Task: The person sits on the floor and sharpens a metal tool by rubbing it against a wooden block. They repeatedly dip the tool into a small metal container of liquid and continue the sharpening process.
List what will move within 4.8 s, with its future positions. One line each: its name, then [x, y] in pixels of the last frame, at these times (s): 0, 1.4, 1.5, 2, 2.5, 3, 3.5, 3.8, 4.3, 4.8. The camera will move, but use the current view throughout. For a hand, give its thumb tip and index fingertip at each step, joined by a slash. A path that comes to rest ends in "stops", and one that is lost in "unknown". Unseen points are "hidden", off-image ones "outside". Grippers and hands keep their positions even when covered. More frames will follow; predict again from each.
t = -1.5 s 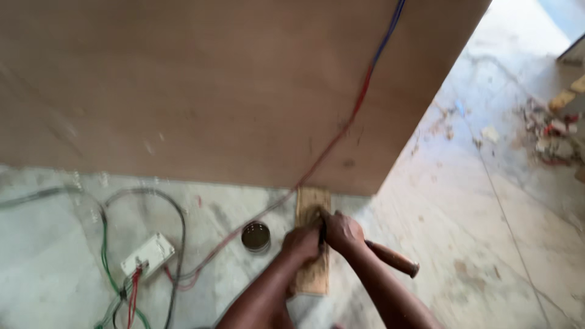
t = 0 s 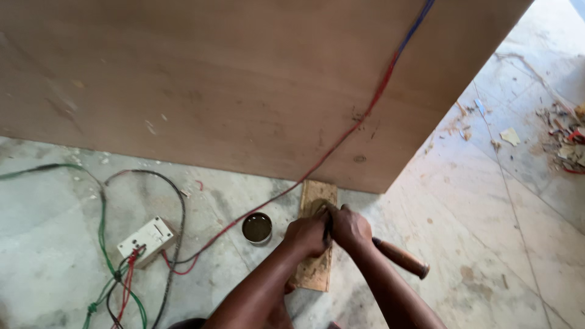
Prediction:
chisel with wooden handle: [373, 241] [379, 287] [377, 268] [376, 273] [376, 266] [377, 272] [378, 264] [374, 244] [369, 235] [364, 242]
left hand: [326, 239]/[327, 214] [312, 285]/[318, 253] [319, 271]/[320, 240] [317, 269]/[320, 242] [312, 269]/[317, 234] [317, 276]/[317, 239] [314, 264]/[321, 225] [321, 242]/[325, 218] [319, 234]/[324, 208] [323, 238]/[320, 216]
right hand: [335, 221]/[327, 204] [328, 254]/[325, 237] [331, 245]/[327, 226] [326, 248]/[323, 232] [328, 241]/[324, 222] [330, 240]/[326, 225] [327, 238]/[324, 223] [332, 222]/[327, 212] [331, 209]/[326, 199] [326, 222]/[322, 207]

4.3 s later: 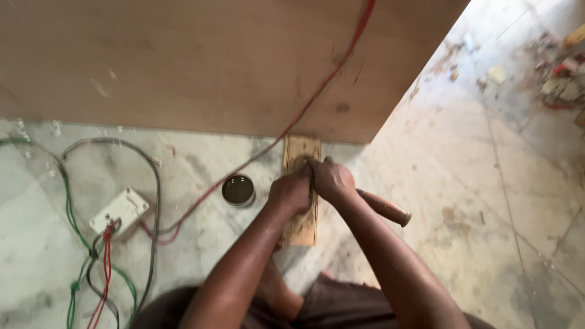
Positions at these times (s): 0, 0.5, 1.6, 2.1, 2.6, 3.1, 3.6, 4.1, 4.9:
chisel with wooden handle: [356, 191] [351, 198] [361, 199] [363, 196] [362, 199] [364, 209] [371, 214] [372, 228] [361, 196]
left hand: [304, 194]/[308, 167] [309, 198]/[304, 175] [313, 202]/[313, 172] [313, 210]/[309, 188] [306, 214]/[306, 185] [312, 225]/[308, 187] [317, 222]/[310, 183] [320, 244]/[311, 203] [312, 211]/[311, 190]
right hand: [315, 168]/[310, 157] [311, 181]/[306, 167] [320, 179]/[313, 166] [318, 182]/[314, 172] [319, 182]/[311, 170] [318, 191]/[312, 176] [323, 193]/[317, 177] [322, 205]/[316, 191] [318, 182]/[311, 171]

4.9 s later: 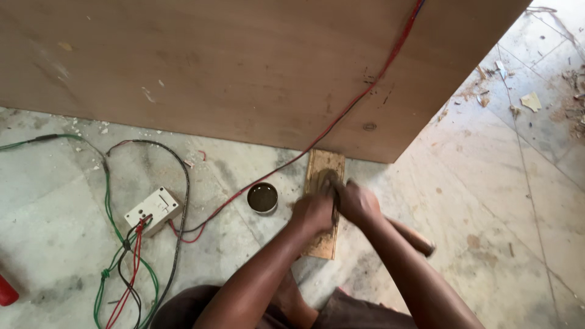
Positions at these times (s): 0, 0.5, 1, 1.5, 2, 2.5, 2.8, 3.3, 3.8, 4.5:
chisel with wooden handle: [379, 216] [384, 214] [394, 206] [355, 234] [339, 188] [342, 208] [384, 223] [401, 236] [396, 237] [392, 241]
left hand: [330, 227]/[330, 206] [336, 218]/[335, 197] [349, 198]/[346, 183] [291, 179]/[283, 168] [278, 174]/[269, 163] [275, 178]/[275, 175] [276, 206]/[279, 199] [276, 203]/[274, 199] [280, 200]/[273, 196] [308, 196]/[311, 184]
right hand: [338, 199]/[331, 187] [341, 193]/[335, 181] [348, 166]/[347, 160] [349, 190]/[335, 200] [298, 197]/[299, 192] [303, 201]/[301, 192] [345, 202]/[344, 190] [363, 211]/[360, 198] [360, 211]/[358, 204] [356, 211]/[360, 196]

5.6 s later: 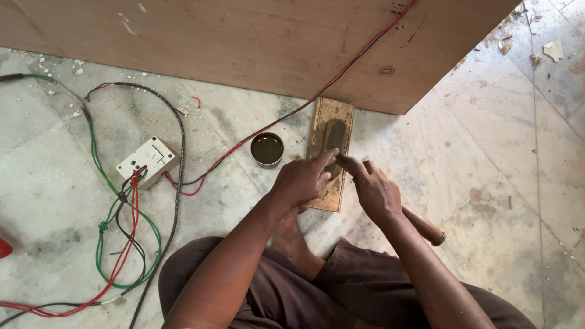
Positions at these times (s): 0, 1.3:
chisel with wooden handle: [389, 199] [397, 184]
left hand: [329, 177]/[335, 148] [336, 202]/[335, 169]
right hand: [355, 178]/[348, 156] [348, 178]/[339, 166]

